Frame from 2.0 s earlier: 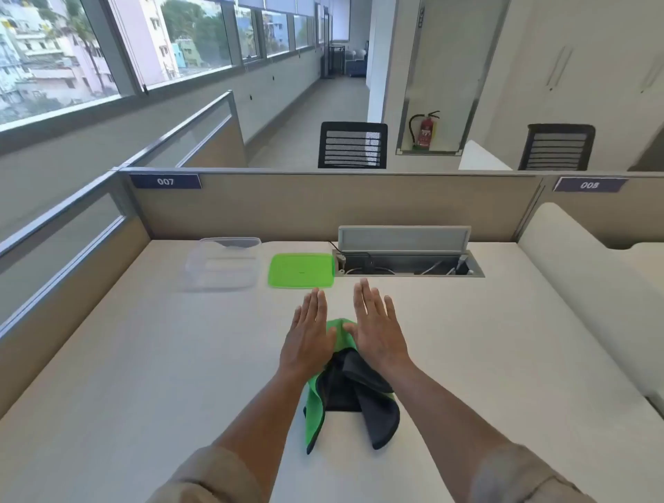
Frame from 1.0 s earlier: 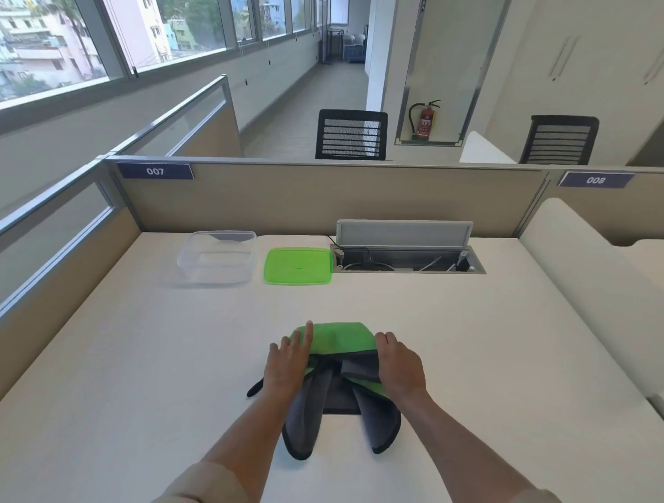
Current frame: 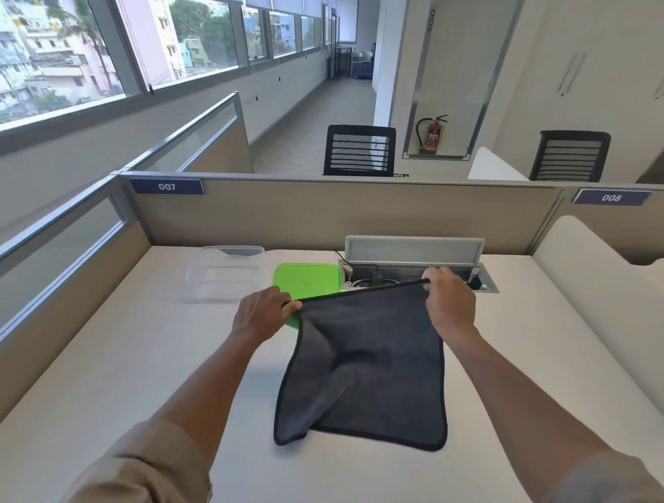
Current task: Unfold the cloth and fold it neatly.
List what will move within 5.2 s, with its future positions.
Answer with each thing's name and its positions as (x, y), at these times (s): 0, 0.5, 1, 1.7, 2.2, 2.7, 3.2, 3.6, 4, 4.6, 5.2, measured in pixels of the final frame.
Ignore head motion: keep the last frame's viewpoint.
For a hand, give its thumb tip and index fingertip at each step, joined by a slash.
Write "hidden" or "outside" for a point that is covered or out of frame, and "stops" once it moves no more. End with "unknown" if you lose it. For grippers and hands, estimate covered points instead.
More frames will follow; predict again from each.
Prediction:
green and dark grey cloth: (365, 363) (361, 350) (362, 374) (365, 387) (364, 387) (364, 386) (364, 386) (362, 386) (361, 384) (364, 381) (396, 379)
left hand: (298, 300)/(285, 311) (277, 289)/(280, 282) (281, 348)/(279, 344) (275, 415)/(278, 417) (277, 414)/(278, 419) (275, 374)/(268, 366) (286, 355)/(276, 345) (286, 355)/(281, 352) (281, 351)/(278, 352) (287, 339)/(286, 337) (370, 322)/(367, 321)
right hand: (434, 287)/(432, 287) (445, 279)/(436, 276) (463, 358)/(450, 350) (484, 448)/(461, 436) (480, 460)/(457, 444) (411, 416)/(395, 404) (271, 424)/(287, 404) (274, 432)/(284, 412) (282, 455)/(277, 434) (300, 403)/(297, 395) (370, 387)/(370, 381)

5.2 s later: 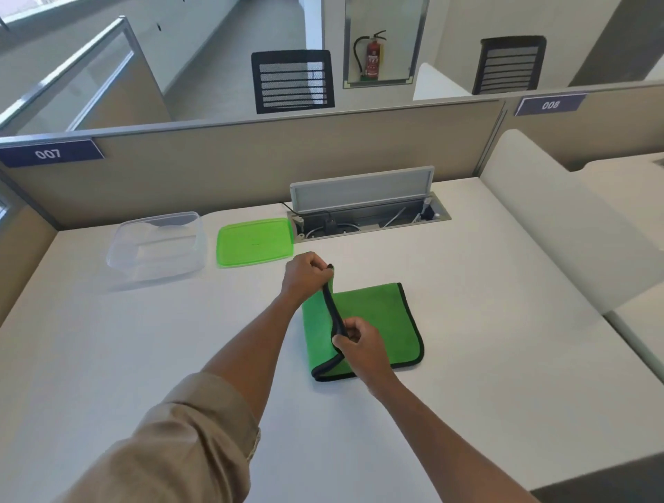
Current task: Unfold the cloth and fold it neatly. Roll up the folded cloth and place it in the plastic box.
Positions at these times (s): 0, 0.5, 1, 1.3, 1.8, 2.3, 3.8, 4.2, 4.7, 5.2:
green and dark grey cloth: (361, 327) (381, 325) (384, 326) (380, 324) (380, 324) (380, 324) (377, 319) (376, 314) (373, 304) (366, 298)
left hand: (328, 274)/(325, 274) (396, 278)/(394, 279) (400, 288)/(400, 285) (400, 304)/(390, 277) (389, 312)/(368, 284) (376, 357)/(361, 337) (357, 360)/(350, 341) (345, 341)/(344, 331) (335, 310)/(330, 318) (327, 301)/(326, 316)
right hand: (336, 340)/(336, 333) (410, 343)/(411, 337) (417, 339)/(427, 321) (413, 348)/(411, 323) (412, 351)/(406, 328) (418, 372)/(410, 344) (432, 349)/(413, 342) (418, 333)/(411, 330) (405, 294)/(407, 281) (391, 274)/(398, 254)

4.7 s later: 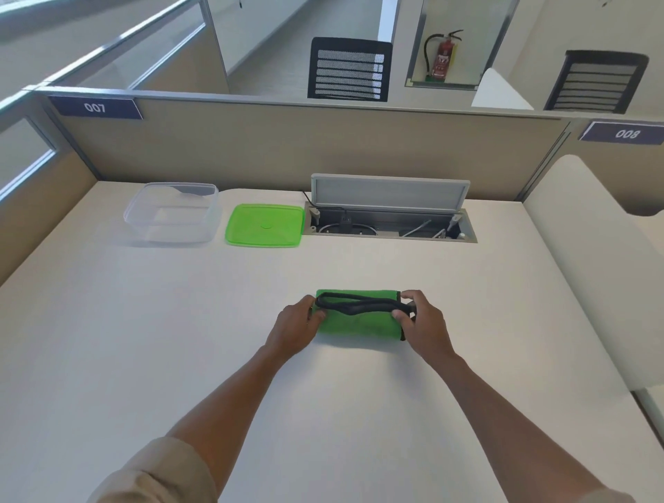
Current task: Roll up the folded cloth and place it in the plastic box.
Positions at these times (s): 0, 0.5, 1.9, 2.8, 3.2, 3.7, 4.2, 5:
green and dark grey cloth: (359, 314) (355, 307) (355, 311) (341, 314) (331, 311) (277, 275) (202, 223) (183, 203)
left hand: (318, 311)/(311, 318) (315, 300)/(308, 315) (331, 300)/(312, 311) (311, 301)/(308, 308) (299, 298)/(293, 304) (236, 265)/(235, 275) (148, 207)/(149, 223) (135, 189)/(132, 201)
right hand: (396, 312)/(400, 298) (388, 287)/(401, 268) (383, 304)/(399, 306) (366, 313)/(377, 319) (356, 307)/(369, 311) (302, 269)/(315, 266) (218, 210)/(234, 212) (193, 185)/(212, 184)

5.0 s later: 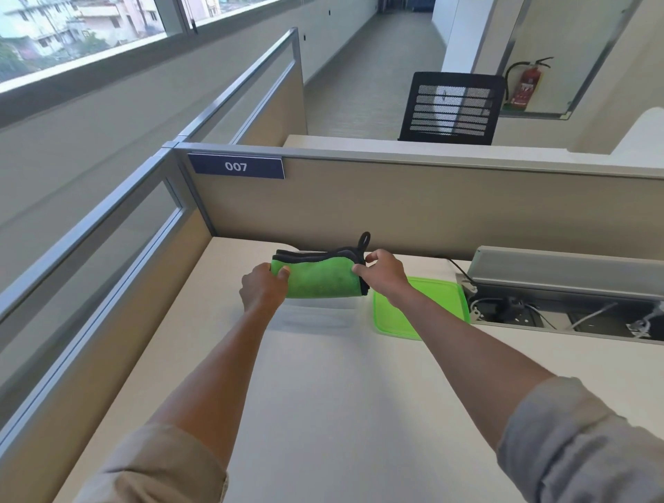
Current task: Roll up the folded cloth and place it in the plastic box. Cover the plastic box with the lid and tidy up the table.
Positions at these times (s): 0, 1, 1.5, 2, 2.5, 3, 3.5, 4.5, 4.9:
green and dark grey cloth: (320, 276) (322, 287) (323, 289) (319, 290) (334, 290) (320, 292) stops
green plastic lid: (423, 308) (423, 308) (423, 308) (423, 308) (423, 308) (423, 308) (421, 309) (433, 306) (447, 300)
left hand: (283, 268)/(277, 280) (288, 278)/(293, 267) (290, 285)/(295, 290) (294, 286)/(297, 287) (305, 271)/(311, 274) (387, 285)/(387, 288) (387, 338)/(395, 324) (387, 324)/(402, 314) (405, 305)/(402, 300)
right hand: (353, 266)/(368, 261) (357, 278)/(356, 262) (348, 290)/(346, 281) (331, 290)/(344, 280) (358, 274)/(351, 274) (434, 295)/(428, 277) (478, 335)/(461, 320) (493, 331)/(488, 327) (516, 308)/(511, 304)

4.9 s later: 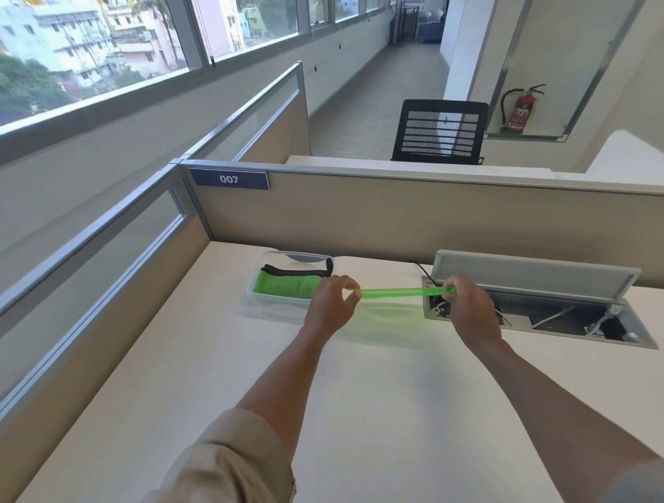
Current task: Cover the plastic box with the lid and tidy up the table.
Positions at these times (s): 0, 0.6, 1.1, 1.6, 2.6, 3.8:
green plastic lid: (399, 292) (358, 277) (305, 276) (288, 269) stops
left hand: (357, 293)/(356, 290) (313, 280)/(310, 272) (264, 276)/(263, 268) (255, 265)/(246, 261) (259, 266)/(256, 249) (287, 268)/(281, 250)
right hand: (453, 297)/(448, 293) (408, 258)/(419, 251) (340, 281)/(351, 257) (319, 273)/(332, 258) (322, 273)/(335, 256) (296, 269)/(311, 252)

